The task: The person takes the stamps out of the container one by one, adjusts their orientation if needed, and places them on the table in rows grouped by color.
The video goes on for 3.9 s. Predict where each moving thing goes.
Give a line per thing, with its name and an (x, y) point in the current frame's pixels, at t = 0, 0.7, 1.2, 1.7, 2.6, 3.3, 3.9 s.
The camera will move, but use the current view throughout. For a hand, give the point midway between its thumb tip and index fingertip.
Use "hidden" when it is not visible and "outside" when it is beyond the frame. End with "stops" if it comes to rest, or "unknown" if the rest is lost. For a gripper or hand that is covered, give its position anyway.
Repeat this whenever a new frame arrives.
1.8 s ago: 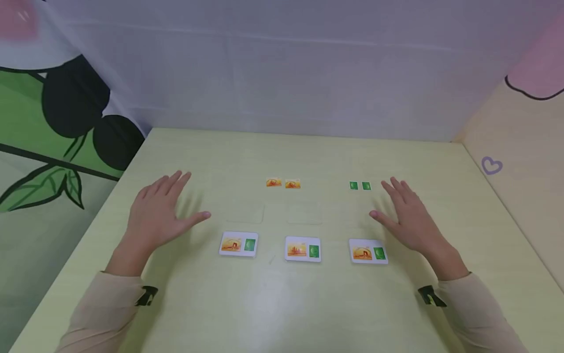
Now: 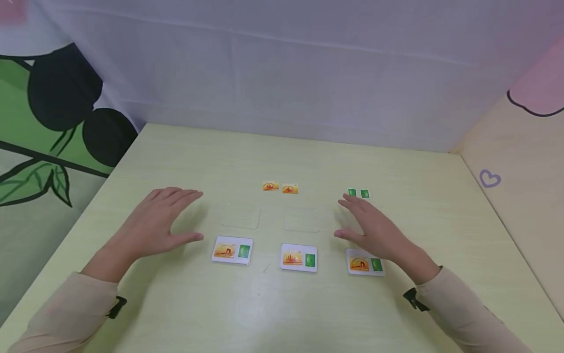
left hand: (195, 215) (199, 223) (199, 227) (202, 229) (208, 238) (211, 248) (210, 251)

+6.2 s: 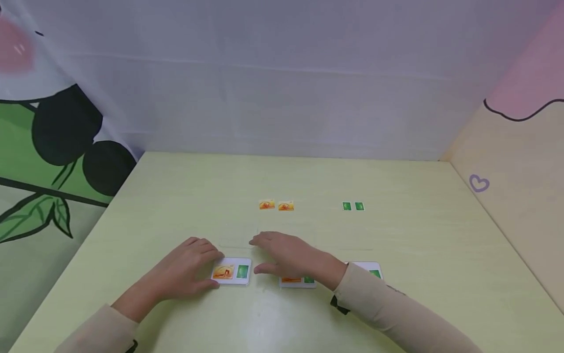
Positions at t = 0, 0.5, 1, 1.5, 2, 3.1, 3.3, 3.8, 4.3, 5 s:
right hand: (245, 257) (244, 258) (241, 262) (237, 263) (229, 265) (226, 273) (226, 274) (224, 271) stops

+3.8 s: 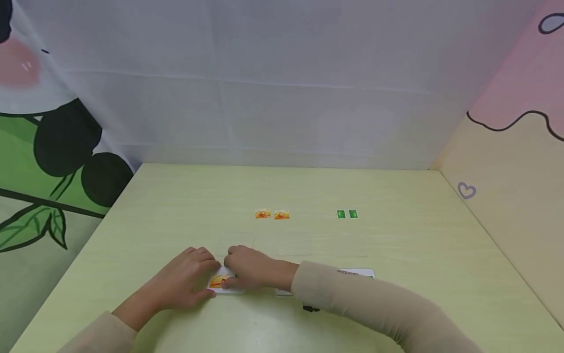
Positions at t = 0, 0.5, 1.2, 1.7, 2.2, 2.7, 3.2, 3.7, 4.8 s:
right hand: (221, 278) (218, 278) (219, 275) (218, 272) (219, 273) (218, 272) (215, 273) (215, 271) (219, 267)

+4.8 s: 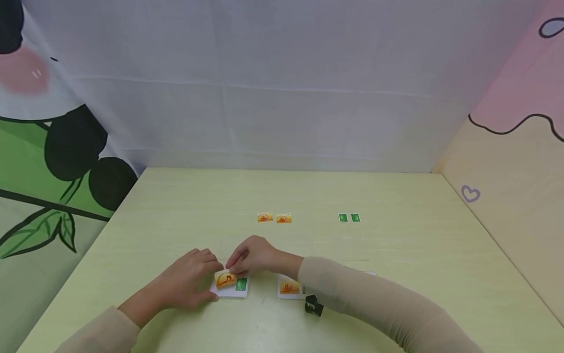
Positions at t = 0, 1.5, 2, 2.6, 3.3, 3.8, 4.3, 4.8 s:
orange landscape stamp: (227, 279) (234, 255) (237, 250) (238, 242) (240, 232) (244, 226) (246, 221) (247, 220)
right hand: (222, 270) (231, 246) (233, 240) (235, 233) (237, 223) (242, 218) stops

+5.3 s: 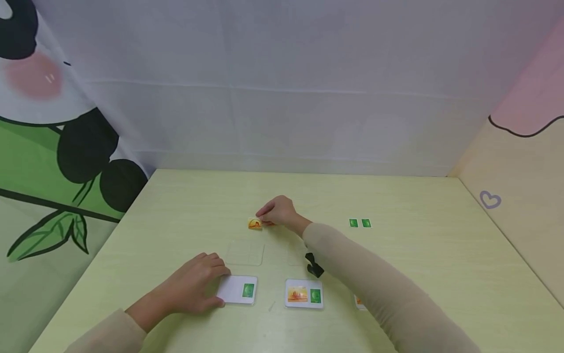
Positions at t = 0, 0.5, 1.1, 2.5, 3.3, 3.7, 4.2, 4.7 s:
right hand: (251, 217) (251, 217) (252, 216) (250, 227) (248, 240) (249, 250) (248, 264) (246, 274)

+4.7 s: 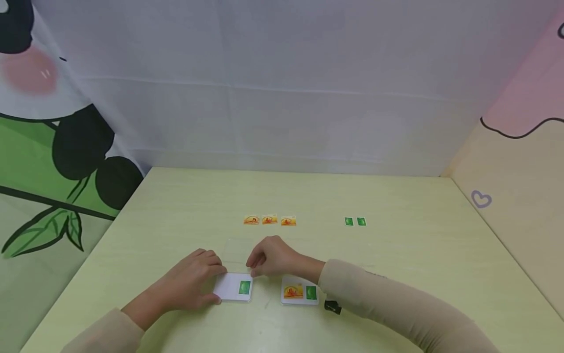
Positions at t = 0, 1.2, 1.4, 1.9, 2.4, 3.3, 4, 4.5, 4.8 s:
right hand: (243, 271) (240, 278) (240, 279) (238, 281) (238, 282) (238, 279) (237, 278) (238, 274) (239, 271)

